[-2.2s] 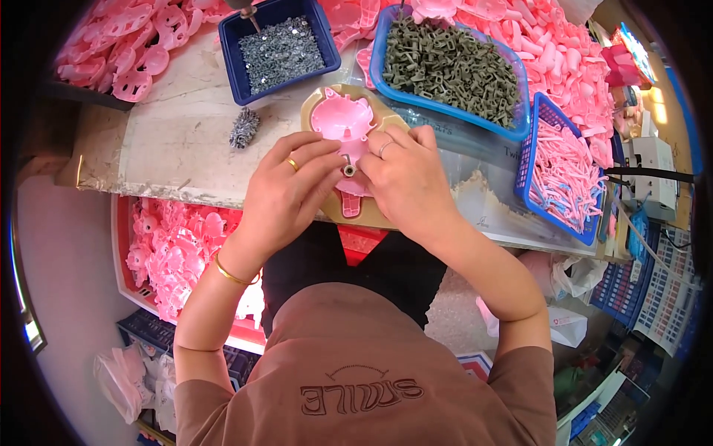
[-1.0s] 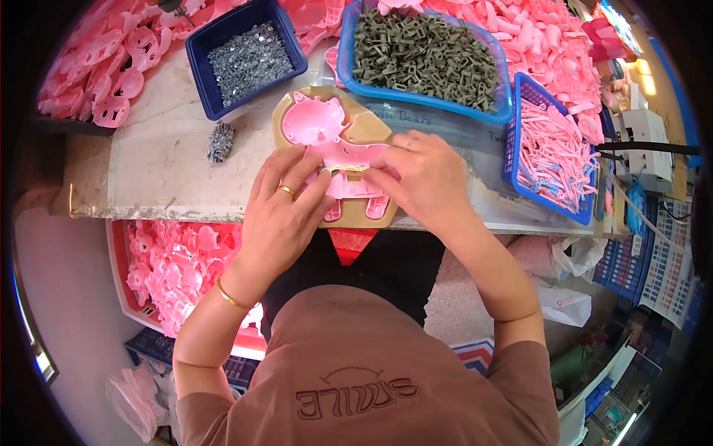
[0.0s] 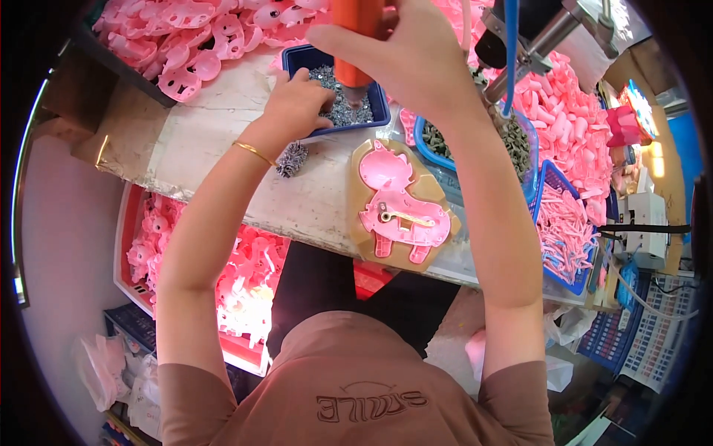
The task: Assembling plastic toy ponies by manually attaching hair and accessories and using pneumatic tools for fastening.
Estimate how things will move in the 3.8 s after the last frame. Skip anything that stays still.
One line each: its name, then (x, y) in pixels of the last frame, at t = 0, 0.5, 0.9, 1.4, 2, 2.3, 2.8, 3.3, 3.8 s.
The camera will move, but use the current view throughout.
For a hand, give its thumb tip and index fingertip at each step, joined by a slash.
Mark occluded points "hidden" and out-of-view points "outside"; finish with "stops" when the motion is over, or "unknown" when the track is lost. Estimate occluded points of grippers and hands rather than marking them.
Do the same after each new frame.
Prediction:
orange electric screwdriver: (355, 39) (405, 52) (423, 51) (461, 77) (487, 109) (515, 133) (501, 135) (419, 82) outside
left hand: (326, 120)/(321, 113) (324, 121)/(318, 116) (327, 108)/(324, 105) (400, 188)/(396, 176) (408, 224)/(405, 196) (404, 240)/(412, 214) (407, 238)/(409, 217) (394, 242)/(402, 218) (395, 244)/(406, 219)
right hand: (316, 27)/outside (364, 51)/(385, 33) (383, 62)/(394, 45) (394, 93)/(402, 61) (421, 159)/(414, 124) (451, 174)/(449, 142) (438, 176)/(445, 152) (449, 103)/(450, 60) unknown

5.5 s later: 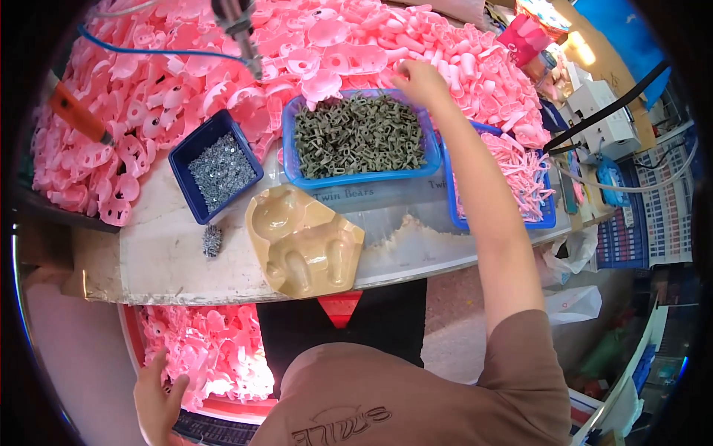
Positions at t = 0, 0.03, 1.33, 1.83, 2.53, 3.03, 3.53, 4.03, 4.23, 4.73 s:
pink pony leg: hidden hidden (339, 252) (296, 266) (295, 264) (303, 279) stops
pink pony leg: hidden hidden hidden (399, 162) (337, 263) (344, 264) (344, 273) (342, 273) stops
pink pony body shell: hidden hidden hidden hidden hidden (120, 202) (130, 246) (270, 258) (291, 237) (301, 241)
pink plastic pony piece: hidden hidden hidden hidden hidden (136, 159) (139, 205) stops
left hand: (186, 386)/(175, 362) (182, 381)/(168, 354) (338, 286)/(340, 263) (306, 292)/(306, 275) (312, 294)/(308, 273) (144, 217)/(131, 206) (124, 263)/(125, 257) (341, 280)/(337, 267) (359, 259)/(352, 237) (308, 277)/(284, 228)
right hand: (392, 75)/(399, 75) (391, 79)/(397, 78) (490, 93)/(500, 90) (416, 145)/(401, 128) (339, 259)/(332, 243) (349, 258)/(344, 248) (340, 263)/(333, 256) (359, 244)/(350, 236) (389, 238)/(382, 232) (353, 264)/(337, 229)

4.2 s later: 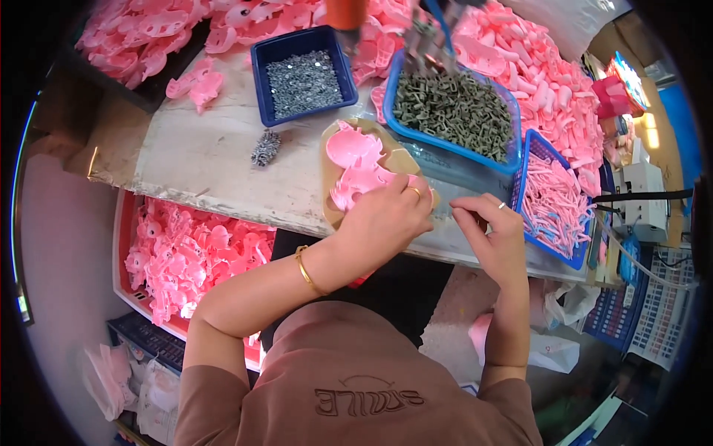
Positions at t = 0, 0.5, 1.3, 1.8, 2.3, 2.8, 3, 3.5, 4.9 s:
pink pony body shell: (363, 173) (374, 181) (374, 184) (370, 181) (374, 182) (368, 168) stops
olive plastic connector: hidden hidden hidden hidden (495, 130) (425, 196) (408, 199) (399, 193) (392, 206)
pink plastic lever: hidden hidden hidden hidden hidden hidden hidden (534, 195) (401, 210)
left hand: (419, 222)/(422, 198) (361, 221)/(361, 161) (363, 218)/(359, 180) (362, 218)/(357, 182) (367, 201)/(367, 156) (423, 190)/(423, 175) (407, 188)/(410, 182) (400, 181)/(404, 178) (392, 183)/(398, 182)
right hand: (459, 213)/(455, 204) (411, 225)/(413, 185) (480, 156)/(475, 144) (489, 136)/(486, 128) (497, 117)/(492, 118) (439, 189)/(431, 199) (508, 186)/(505, 187) (537, 178)/(534, 180) (404, 217)/(410, 205)

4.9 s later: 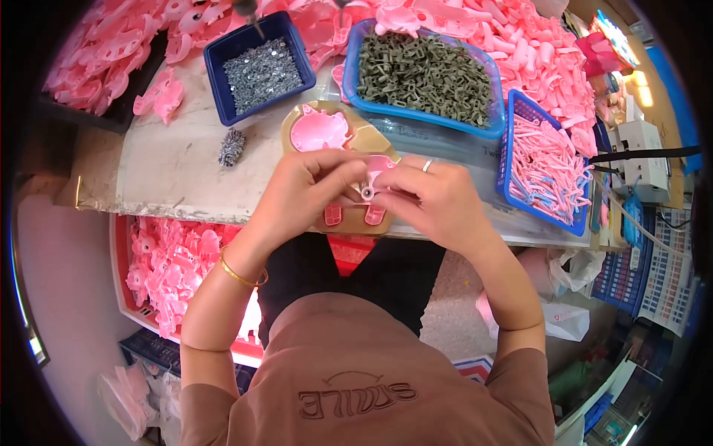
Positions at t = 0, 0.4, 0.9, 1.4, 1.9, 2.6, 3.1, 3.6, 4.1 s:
orange electric screwdriver: (246, 8) (246, 8) (246, 8) (246, 8) (202, 4) (156, 7) outside (331, 20) (367, 40)
pink pony body shell: (336, 151) (336, 151) (328, 156) (335, 162) (342, 161) (339, 168) stops
olive plastic connector: (365, 190) (328, 178) (331, 174) hidden hidden (326, 178) stops
pink plastic lever: (372, 193) (335, 183) (342, 181) (350, 180) stops
left hand: (359, 165)/(367, 163) (290, 157)/(296, 146) (326, 209)/(328, 184) (335, 217)/(330, 187) (333, 214)/(330, 183) (245, 106)/(243, 103) (248, 101)/(244, 94) (318, 154)/(310, 145) (348, 186)/(329, 176)
right hand: (377, 200)/(382, 186) (339, 190)/(347, 178) (345, 182)/(347, 175) (363, 185)/(365, 172) (374, 183)/(384, 178) (131, 19)/outside (191, 49)/(226, 8) (251, 72)/(259, 33) (272, 119)/(270, 88)

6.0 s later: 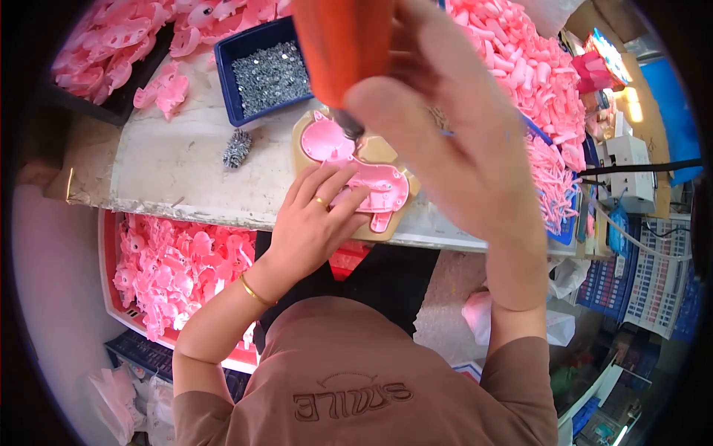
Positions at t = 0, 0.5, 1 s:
orange electric screwdriver: (343, 50) (188, 16) hidden

